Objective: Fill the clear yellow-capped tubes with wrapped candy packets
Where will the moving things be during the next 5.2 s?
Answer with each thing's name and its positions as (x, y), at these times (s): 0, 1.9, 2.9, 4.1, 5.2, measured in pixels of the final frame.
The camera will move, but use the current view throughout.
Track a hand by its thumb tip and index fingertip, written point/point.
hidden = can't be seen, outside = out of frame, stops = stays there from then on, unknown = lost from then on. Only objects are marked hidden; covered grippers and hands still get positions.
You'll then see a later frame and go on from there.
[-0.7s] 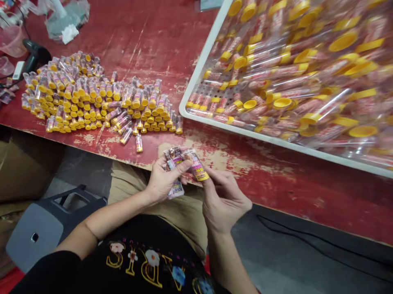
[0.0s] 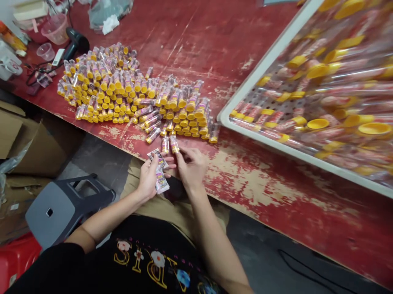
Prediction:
bunch of printed plastic wrappers: (159, 171) (198, 169) (209, 183) (173, 179) (191, 179)
clear yellow-capped tube: hidden (255, 188) (253, 183) (182, 146) (182, 146)
left hand: (160, 151)/(166, 153) (216, 143)/(206, 154) (247, 171)/(224, 161) (170, 150)/(181, 149) (202, 144)/(192, 157)
right hand: (179, 152)/(177, 148) (233, 186)/(234, 171) (236, 195)/(255, 179) (237, 114)/(246, 119) (216, 187)/(223, 174)

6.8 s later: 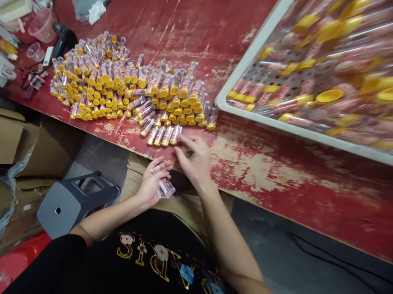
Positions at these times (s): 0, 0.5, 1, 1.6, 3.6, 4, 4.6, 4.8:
bunch of printed plastic wrappers: (163, 183) (175, 166) (188, 171) (186, 171) (162, 174) (165, 168) (156, 164) (171, 163)
clear yellow-capped tube: hidden hidden (224, 160) (228, 179) (183, 134) stops
left hand: (170, 172)/(163, 159) (185, 140)/(180, 143) (201, 143)/(192, 156) (199, 139)/(190, 152) (164, 149)/(162, 147) (165, 146)/(163, 138) (156, 142)/(157, 138) (176, 143)/(175, 139)
right hand: (182, 145)/(180, 135) (258, 88)/(281, 96) (208, 151)/(207, 149) (214, 179)/(220, 167) (184, 154)/(188, 141) (180, 160)/(180, 155) (182, 151)/(181, 146) (178, 161)/(178, 165)

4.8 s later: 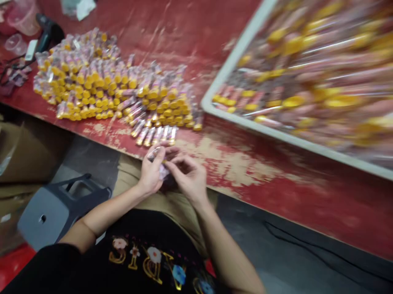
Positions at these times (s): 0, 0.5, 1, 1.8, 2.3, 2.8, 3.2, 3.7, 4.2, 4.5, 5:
bunch of printed plastic wrappers: (160, 163) (195, 150) (199, 151) (187, 157) (184, 167) (173, 169) (153, 173) (158, 166) (176, 159) (173, 158) (177, 164)
clear yellow-capped tube: hidden hidden outside (239, 171) (211, 169) (193, 166) (173, 135) (170, 134) stops
clear yellow-capped tube: hidden hidden hidden hidden hidden hidden hidden hidden (326, 70) (221, 152) (210, 168)
left hand: (165, 144)/(164, 140) (220, 143)/(195, 136) (231, 145)/(203, 133) (212, 137)/(194, 142) (211, 159)/(194, 146) (201, 168)/(188, 150) (158, 156)/(151, 152) (172, 148)/(167, 151) (189, 140)/(177, 146) (183, 134)/(175, 144) (193, 147)/(182, 153)
right hand: (167, 161)/(167, 164) (294, 119)/(282, 122) (365, 95)/outside (244, 181)/(243, 169) (214, 186)/(224, 169) (196, 177)/(199, 168) (176, 146)/(174, 139) (250, 83)/(256, 83) (291, 83)/(314, 65) (216, 159)/(227, 148) (202, 171)/(226, 166)

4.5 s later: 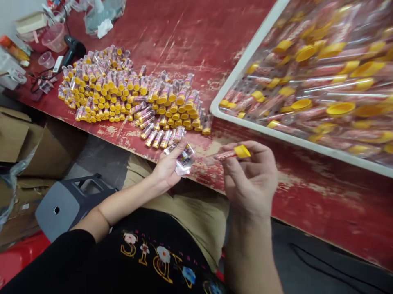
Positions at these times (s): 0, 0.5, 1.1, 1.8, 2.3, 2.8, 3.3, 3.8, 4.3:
bunch of printed plastic wrappers: (182, 158) (185, 164) (183, 165) (177, 171) (162, 167) (153, 170) (164, 166) (180, 170) (181, 170)
clear yellow-capped tube: (230, 154) (219, 169) (203, 164) (194, 160) (176, 136) (164, 136) stops
clear yellow-capped tube: hidden hidden hidden hidden hidden hidden (213, 167) (209, 169) (218, 175)
left hand: (193, 135)/(185, 145) (202, 148)/(191, 154) (209, 156)/(200, 157) (197, 160)/(192, 163) (167, 149)/(170, 150) (158, 156)/(158, 152) (173, 152)/(170, 156) (188, 147)/(186, 152) (189, 145)/(186, 155)
right hand: (224, 160)/(238, 150) (211, 172)/(236, 168) (207, 183)/(216, 176) (197, 169)/(201, 164) (177, 146)/(178, 141) unknown

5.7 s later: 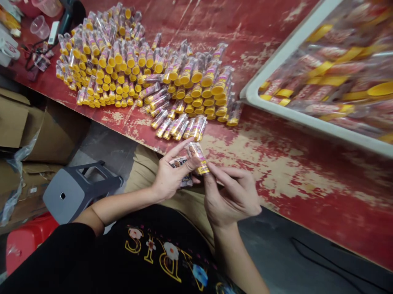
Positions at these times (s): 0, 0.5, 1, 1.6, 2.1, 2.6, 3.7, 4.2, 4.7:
bunch of printed plastic wrappers: (182, 170) (174, 161) (164, 161) (194, 151) (229, 170) (240, 167) (215, 171) (213, 181) (200, 170)
clear yellow-capped tube: (198, 158) (184, 144) (186, 124) hidden hidden hidden hidden hidden hidden
clear yellow-capped tube: hidden hidden hidden (357, 47) (305, 174) hidden (259, 185) (246, 177) (227, 158)
left hand: (208, 158)/(196, 138) (179, 134)/(180, 128) (174, 144)/(165, 135) (221, 133)/(197, 138) (273, 159)/(238, 151) (270, 145)/(230, 151) (260, 161)/(229, 154) (265, 183)/(246, 151) (229, 156)/(217, 140)
right hand: (205, 171)/(210, 162) (193, 153)/(193, 142) (298, 85)/(304, 70) (331, 75)/(342, 54) (273, 150)/(248, 148) unknown

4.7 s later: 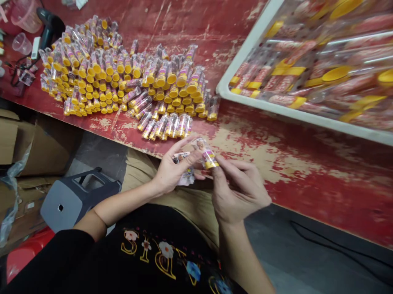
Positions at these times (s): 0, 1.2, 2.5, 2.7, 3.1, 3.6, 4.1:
bunch of printed plastic wrappers: (184, 168) (187, 156) (187, 166) (190, 169) (191, 174) (193, 179) (193, 176)
clear yellow-capped tube: (206, 154) (195, 128) stops
clear yellow-capped tube: hidden hidden (235, 176) (229, 176) (223, 170) (222, 171) (220, 168)
left hand: (206, 152)/(198, 138) (203, 134)/(194, 140) (195, 137)/(193, 146) (200, 139)/(198, 150) (222, 161)/(207, 150) (229, 180)/(215, 150) (229, 181)/(213, 150)
right hand: (213, 164)/(217, 154) (306, 80)/(296, 76) (224, 176)/(227, 161) (215, 180)/(229, 169) (230, 188)/(247, 168) (224, 185)/(245, 180) (222, 179)/(232, 178)

